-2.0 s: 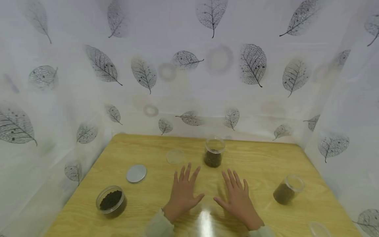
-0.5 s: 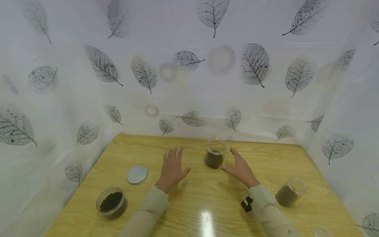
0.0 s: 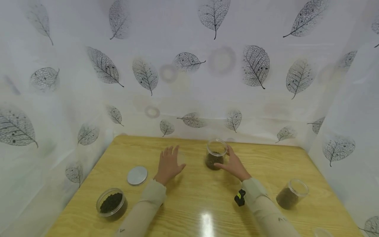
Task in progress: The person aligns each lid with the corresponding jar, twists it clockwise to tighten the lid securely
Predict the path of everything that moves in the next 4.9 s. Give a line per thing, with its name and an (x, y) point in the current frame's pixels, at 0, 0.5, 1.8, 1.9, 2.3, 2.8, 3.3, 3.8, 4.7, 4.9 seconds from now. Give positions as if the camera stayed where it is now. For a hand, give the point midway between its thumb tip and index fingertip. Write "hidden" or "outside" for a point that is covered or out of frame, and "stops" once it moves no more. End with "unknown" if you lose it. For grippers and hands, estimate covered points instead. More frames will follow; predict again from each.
translucent plastic lid: (177, 157) (177, 157) (178, 159) (178, 159) (179, 158) (178, 158) (179, 158) (181, 158) (187, 160) (188, 161)
left hand: (181, 155) (179, 157) (183, 159) (183, 159) (184, 160) (183, 160) (184, 159) (184, 158) (190, 159) (191, 160)

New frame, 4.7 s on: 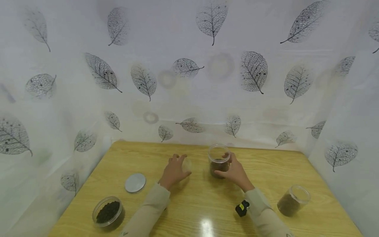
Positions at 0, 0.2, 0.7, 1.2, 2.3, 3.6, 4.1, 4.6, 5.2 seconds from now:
clear plastic jar with dark contents: (219, 162) (219, 163) (222, 168) (224, 174) (220, 187) (221, 194) stops
translucent plastic lid: (185, 165) (187, 166) (189, 168) (192, 172) (196, 182) (197, 185) (202, 185) (207, 184) (211, 185)
left hand: (188, 165) (190, 165) (194, 167) (197, 171) (201, 179) (203, 184) (207, 183) (212, 182) (216, 181)
right hand: (220, 163) (220, 164) (223, 169) (225, 175) (222, 190) (223, 196) stops

